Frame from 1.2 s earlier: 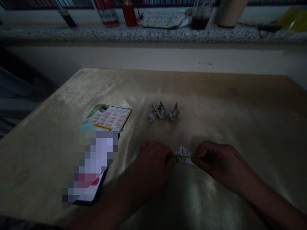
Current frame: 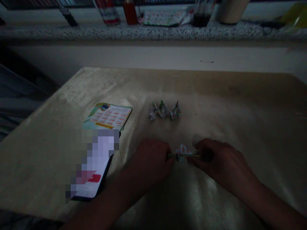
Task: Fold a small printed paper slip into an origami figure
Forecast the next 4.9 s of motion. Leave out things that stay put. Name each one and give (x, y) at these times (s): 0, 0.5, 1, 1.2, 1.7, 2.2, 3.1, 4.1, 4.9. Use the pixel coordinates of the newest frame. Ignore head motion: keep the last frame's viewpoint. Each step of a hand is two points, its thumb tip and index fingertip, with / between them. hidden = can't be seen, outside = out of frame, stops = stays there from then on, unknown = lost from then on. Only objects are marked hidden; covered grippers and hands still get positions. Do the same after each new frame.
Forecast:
folded printed paper slip: (183, 153) (183, 155) (184, 152) (190, 150) (191, 151) (196, 149) (205, 146) (199, 150) (186, 146)
left hand: (173, 157)/(167, 160) (169, 157)/(164, 158) (169, 157)/(170, 160) (171, 156)/(172, 157) (187, 160)/(176, 151) (188, 159)/(179, 131) (181, 151)/(185, 147) (187, 157)/(187, 163) (190, 157)/(192, 161)
right hand: (190, 158)/(198, 155) (200, 157)/(198, 154) (196, 158)/(192, 157) (194, 157)/(196, 140) (191, 162)/(195, 146) (196, 157)/(199, 145) (197, 156)/(204, 149) (193, 161)/(198, 164) (195, 154)/(195, 142)

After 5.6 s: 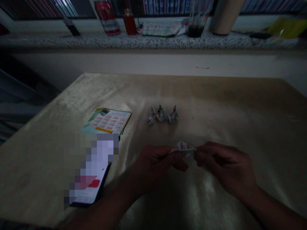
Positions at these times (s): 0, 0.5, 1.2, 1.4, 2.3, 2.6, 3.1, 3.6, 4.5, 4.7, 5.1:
folded printed paper slip: (183, 149) (187, 154) (187, 151) (185, 148) (185, 149) (187, 149) (186, 156) (190, 161) (186, 162) (187, 165) (187, 165)
left hand: (182, 154)/(188, 166) (182, 147)/(191, 166) (180, 147)/(183, 144) (181, 159)/(178, 138) (180, 156)/(180, 141) (182, 156)/(183, 142) (189, 163)/(192, 144) (190, 163)/(184, 148) (195, 167)/(191, 168) (196, 168)/(196, 171) (197, 168)/(197, 172)
right hand: (195, 154)/(194, 159) (198, 156)/(203, 178) (197, 151)/(202, 172) (202, 146)/(206, 169) (189, 160)/(194, 162) (191, 160)/(194, 162) (188, 172)/(191, 177) (195, 171)/(198, 183) (195, 161)/(193, 165) (195, 162)/(198, 171) (194, 162)/(197, 172)

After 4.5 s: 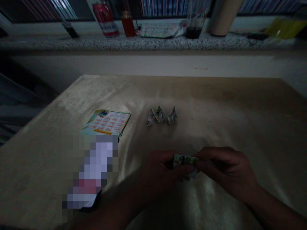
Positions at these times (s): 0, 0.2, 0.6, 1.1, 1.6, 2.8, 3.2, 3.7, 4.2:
folded printed paper slip: (186, 164) (186, 166) (187, 167) (191, 183) (196, 193) (190, 171) (191, 173) (191, 163) (192, 160)
left hand: (195, 168)/(191, 170) (196, 169)/(196, 172) (197, 170)/(197, 174) (180, 184)/(187, 181) (186, 201)/(196, 196) (188, 161)/(183, 168) (186, 161)/(186, 170) (192, 162)/(192, 167) (193, 167)/(192, 173)
right hand: (195, 163)/(192, 167) (194, 164)/(197, 172) (194, 164)/(197, 173) (192, 178)/(199, 184) (193, 184)/(198, 190) (196, 162)/(201, 171) (198, 164)/(201, 172) (196, 160)/(199, 163) (199, 152)/(200, 159)

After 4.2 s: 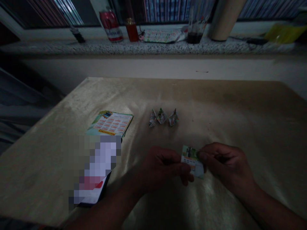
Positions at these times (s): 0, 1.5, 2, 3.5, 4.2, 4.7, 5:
folded printed paper slip: (192, 161) (185, 159) (191, 158) (190, 170) (190, 168) (194, 166) (190, 172)
left hand: (193, 167)/(192, 173) (197, 169)/(197, 173) (184, 163)/(190, 161) (191, 167)/(185, 169) (192, 175)/(188, 170) (193, 172)/(189, 170) (193, 183)/(191, 182)
right hand: (199, 154)/(200, 160) (192, 155)/(194, 159) (194, 150)/(194, 157) (191, 163)/(195, 174) (194, 160)/(195, 169) (198, 159)/(194, 167) (193, 163)/(194, 172)

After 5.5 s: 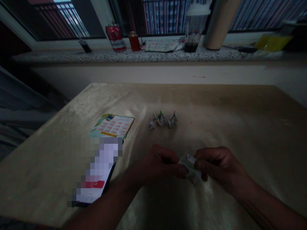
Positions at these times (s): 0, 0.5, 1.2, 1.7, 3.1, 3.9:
folded printed paper slip: (190, 168) (182, 151) (176, 157) (178, 155) (179, 160) (180, 157)
left hand: (188, 174)/(184, 173) (181, 150)/(179, 153) (168, 167)/(174, 160) (173, 160)/(173, 160) (173, 155)/(180, 150) (174, 154)/(177, 146)
right hand: (192, 161)/(195, 172) (192, 153)/(189, 153) (184, 167)/(176, 161) (190, 162)/(184, 161) (184, 151)/(187, 157) (185, 156)/(180, 153)

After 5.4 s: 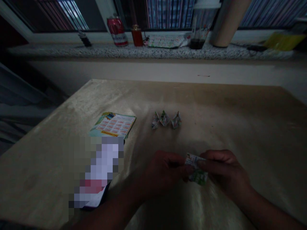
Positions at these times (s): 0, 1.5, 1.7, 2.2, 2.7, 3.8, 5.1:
folded printed paper slip: (196, 169) (189, 160) (188, 161) (193, 156) (190, 154) (187, 160) (193, 173)
left hand: (194, 170)/(194, 178) (176, 161)/(183, 159) (181, 163)/(184, 158) (185, 165)/(189, 165) (182, 158)/(183, 166) (183, 163)/(188, 159) (188, 173)/(192, 177)
right hand: (196, 161)/(199, 172) (201, 162)/(196, 151) (198, 165)/(193, 160) (201, 165)/(200, 162) (196, 156)/(199, 165) (192, 165)/(185, 157) (195, 177)/(195, 183)

